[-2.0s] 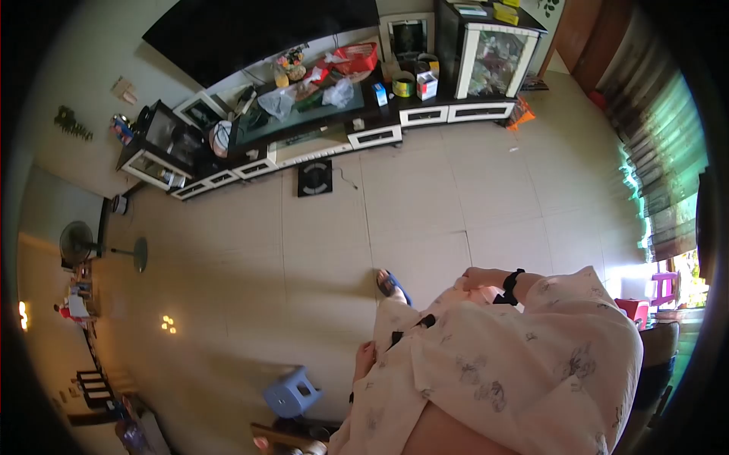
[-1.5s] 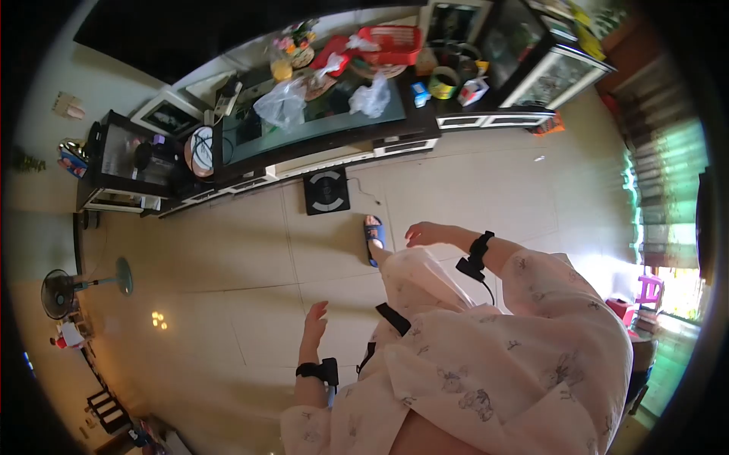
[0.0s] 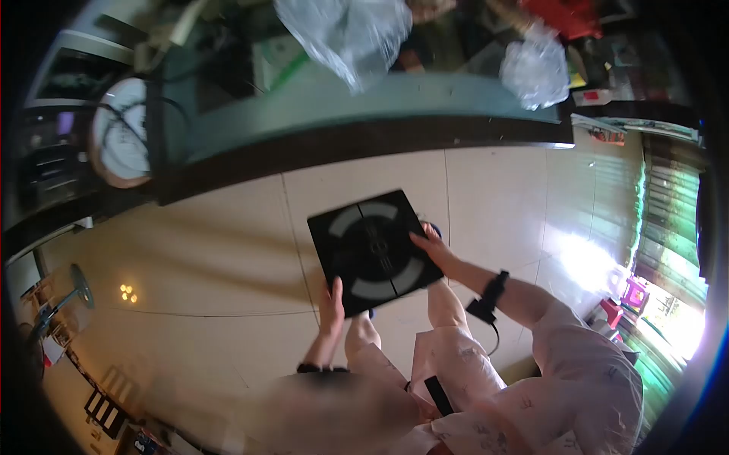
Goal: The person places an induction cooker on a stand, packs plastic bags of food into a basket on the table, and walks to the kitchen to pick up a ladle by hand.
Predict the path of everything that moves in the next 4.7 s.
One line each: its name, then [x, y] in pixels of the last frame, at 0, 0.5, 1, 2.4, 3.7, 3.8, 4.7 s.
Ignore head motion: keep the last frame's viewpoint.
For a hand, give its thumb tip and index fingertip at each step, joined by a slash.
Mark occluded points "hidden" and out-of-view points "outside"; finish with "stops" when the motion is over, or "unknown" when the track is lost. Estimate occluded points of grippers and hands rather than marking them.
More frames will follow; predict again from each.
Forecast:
black square induction cooker: [375, 251] [229, 440] [157, 205] [241, 48] [226, 40] [231, 52] [218, 49]
black power cable: [154, 114] [154, 114] [154, 114] [154, 114] [153, 106] [144, 117] [119, 126]
left hand: [337, 277]/[336, 270] [177, 442]/[198, 420] [94, 294]/[129, 283] [184, 41]/[181, 29] [149, 123]/[164, 95] [147, 124]/[158, 116] [134, 119]/[133, 126]
right hand: [413, 233]/[412, 228] [394, 407]/[370, 319] [335, 85]/[308, 132] [351, 67]/[350, 81] [322, 26]/[329, 54] [318, 47]/[328, 73] [303, 47]/[356, 69]

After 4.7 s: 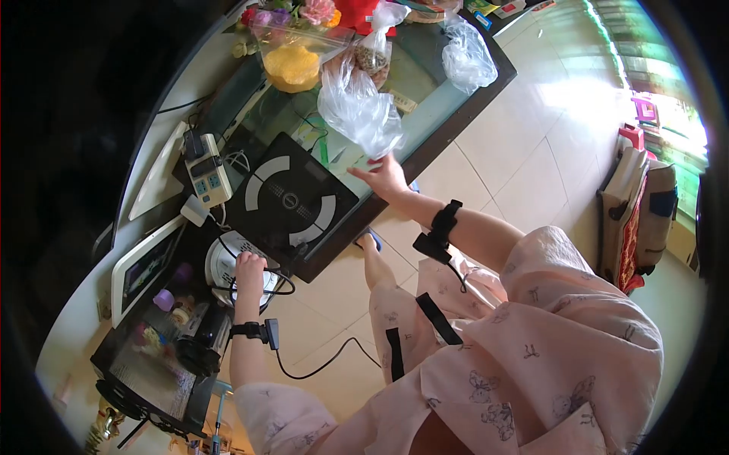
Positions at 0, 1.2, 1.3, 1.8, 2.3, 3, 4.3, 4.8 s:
large clear bag of reddish food: [358, 108] [319, 128] [320, 134] [307, 179] [356, 202] [437, 299] [598, 64] [585, 87]
small knotted bag of brown food: [376, 48] [376, 48] [376, 48] [398, 82] [452, 48] [452, 48] hidden hidden
left hand: [263, 261]/[264, 264] [352, 109]/[347, 102] [378, 130]/[356, 107] [352, 181]/[343, 160] [475, 206]/[448, 152] [613, 284]/[611, 244] unknown
right hand: [350, 169]/[375, 152] [461, 123]/[455, 102] [444, 119]/[438, 87] [396, 85]/[396, 79] [412, 234]/[382, 165] [590, 256]/[597, 232] unknown

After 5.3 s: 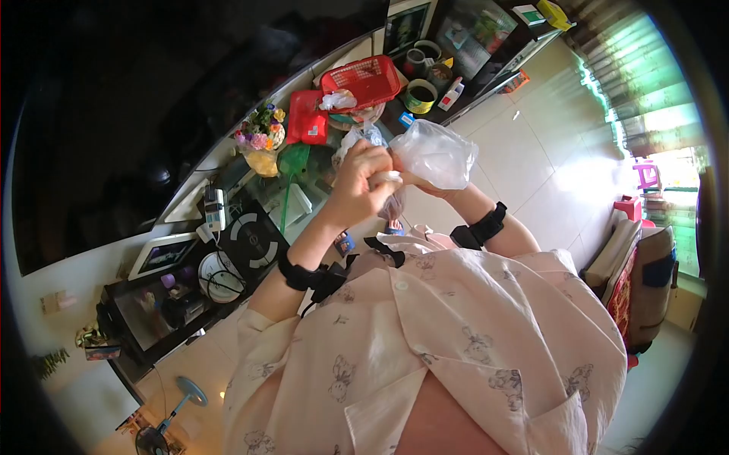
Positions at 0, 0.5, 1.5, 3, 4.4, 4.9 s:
large clear bag of reddish food: [410, 168] [388, 152] [377, 156] [359, 177] [293, 206] [311, 140]
left hand: [394, 177]/[389, 177] [330, 148]/[352, 132] [336, 157]/[341, 144] [357, 199]/[339, 181] [285, 221]/[267, 208] [310, 188]/[295, 170]
right hand: [397, 170]/[395, 154] [393, 141]/[385, 128] [366, 158]/[367, 134] [366, 198]/[369, 186] [305, 215]/[299, 202] [367, 98]/[377, 104]

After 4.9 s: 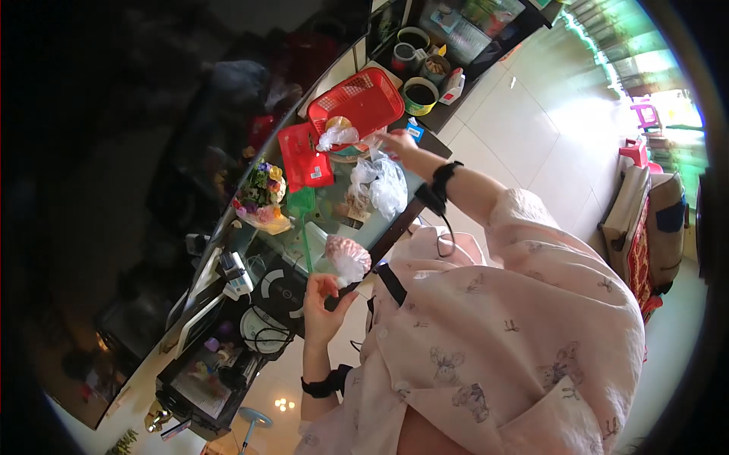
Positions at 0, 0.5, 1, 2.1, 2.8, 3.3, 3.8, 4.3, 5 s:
large clear bag of reddish food: [346, 259] [329, 258] [298, 292] [340, 249] [340, 244] [341, 249] [341, 249] [341, 249] hidden
small knotted bag of brown food: [358, 198] [358, 198] [358, 198] [358, 198] [362, 199] [329, 215] [315, 260] [323, 260] hidden
bluish plastic bag with dark item: [387, 187] [387, 187] [387, 187] [387, 187] [387, 187] [387, 187] [387, 187] [410, 185] [387, 322]
red plastic basket: [355, 108] [354, 108] [357, 190] [331, 269] stops
left hand: [355, 294]/[334, 283] [329, 284]/[305, 283] [290, 319]/[274, 321] [341, 269]/[337, 264] [336, 257]/[331, 253] [325, 293]/[320, 288] [326, 291]/[322, 287] [333, 284]/[329, 280] [382, 289]/[365, 244]
right hand: [373, 134]/[383, 134] [390, 107]/[391, 106] [410, 192]/[405, 191] [405, 212]/[402, 201] [377, 196]/[373, 188] [346, 221]/[350, 215] [325, 264]/[326, 257] [416, 189]/[422, 175] [397, 280]/[372, 268]

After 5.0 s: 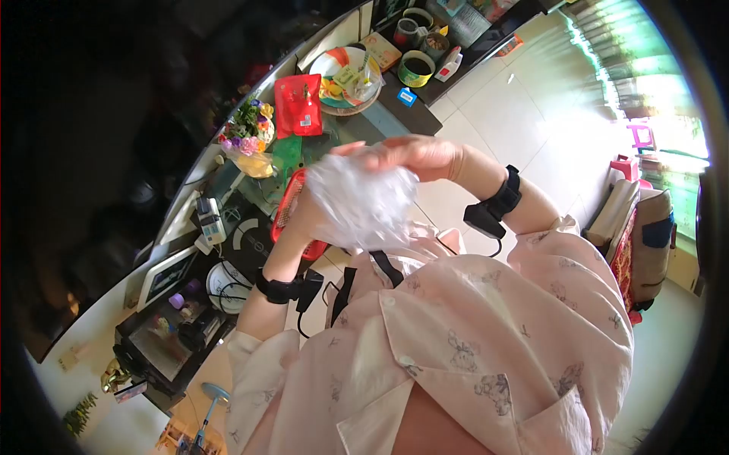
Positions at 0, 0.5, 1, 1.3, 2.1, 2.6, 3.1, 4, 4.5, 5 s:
bluish plastic bag with dark item: [362, 200] [191, 359] [162, 363] [234, 294] [323, 387] [355, 415] [344, 369] [351, 404] [373, 374] [374, 389]
left hand: [360, 192]/[347, 138] [202, 200]/[231, 182] [129, 293]/[129, 232] [232, 228]/[212, 196] [318, 245]/[323, 244] [344, 266]/[348, 246] [299, 233]/[304, 228] [310, 240]/[300, 239] [309, 236]/[305, 228] [313, 245]/[312, 243]
right hand: [377, 162]/[352, 164] [306, 247]/[277, 206] [295, 296]/[268, 282] [316, 241]/[300, 172] [290, 233]/[280, 220] [303, 190]/[329, 205] [339, 170]/[338, 186] [329, 225]/[330, 208] [339, 247]/[324, 231] [342, 247]/[325, 235]

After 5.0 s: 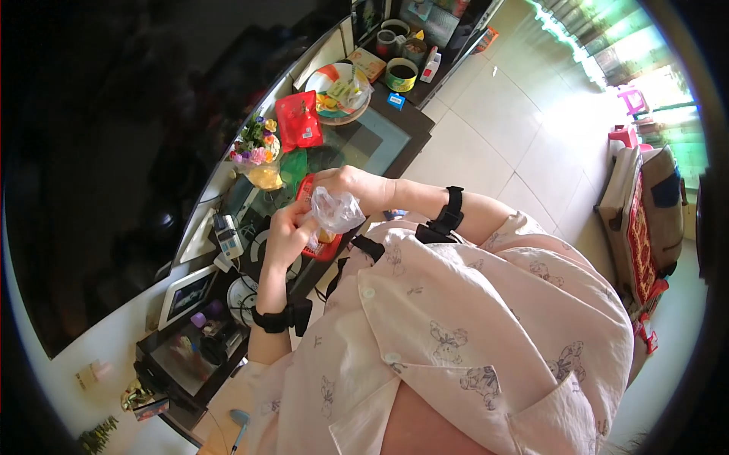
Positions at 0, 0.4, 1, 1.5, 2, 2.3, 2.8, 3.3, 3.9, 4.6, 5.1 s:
bluish plastic bag with dark item: [333, 212] [332, 202] [329, 198] [319, 208] [322, 214] [324, 210] [320, 197] [315, 206] [296, 233] [313, 250] [314, 229]
left hand: [316, 215]/[315, 215] [306, 218]/[318, 211] [293, 213]/[306, 192] [300, 204]/[298, 185] [300, 205]/[301, 187] [300, 206]/[299, 191] [314, 213]/[291, 199] [316, 224]/[301, 201] [290, 236]/[273, 231] [311, 266]/[294, 264] [317, 247]/[310, 244]
right hand: [341, 212]/[324, 200] [335, 204]/[321, 187] [327, 201]/[317, 185] [332, 205]/[313, 190] [345, 214]/[322, 203] [337, 215]/[322, 202] [320, 196]/[318, 185] [318, 226]/[315, 193] [306, 231]/[291, 210] [333, 232]/[315, 227] [286, 191]/[287, 182]

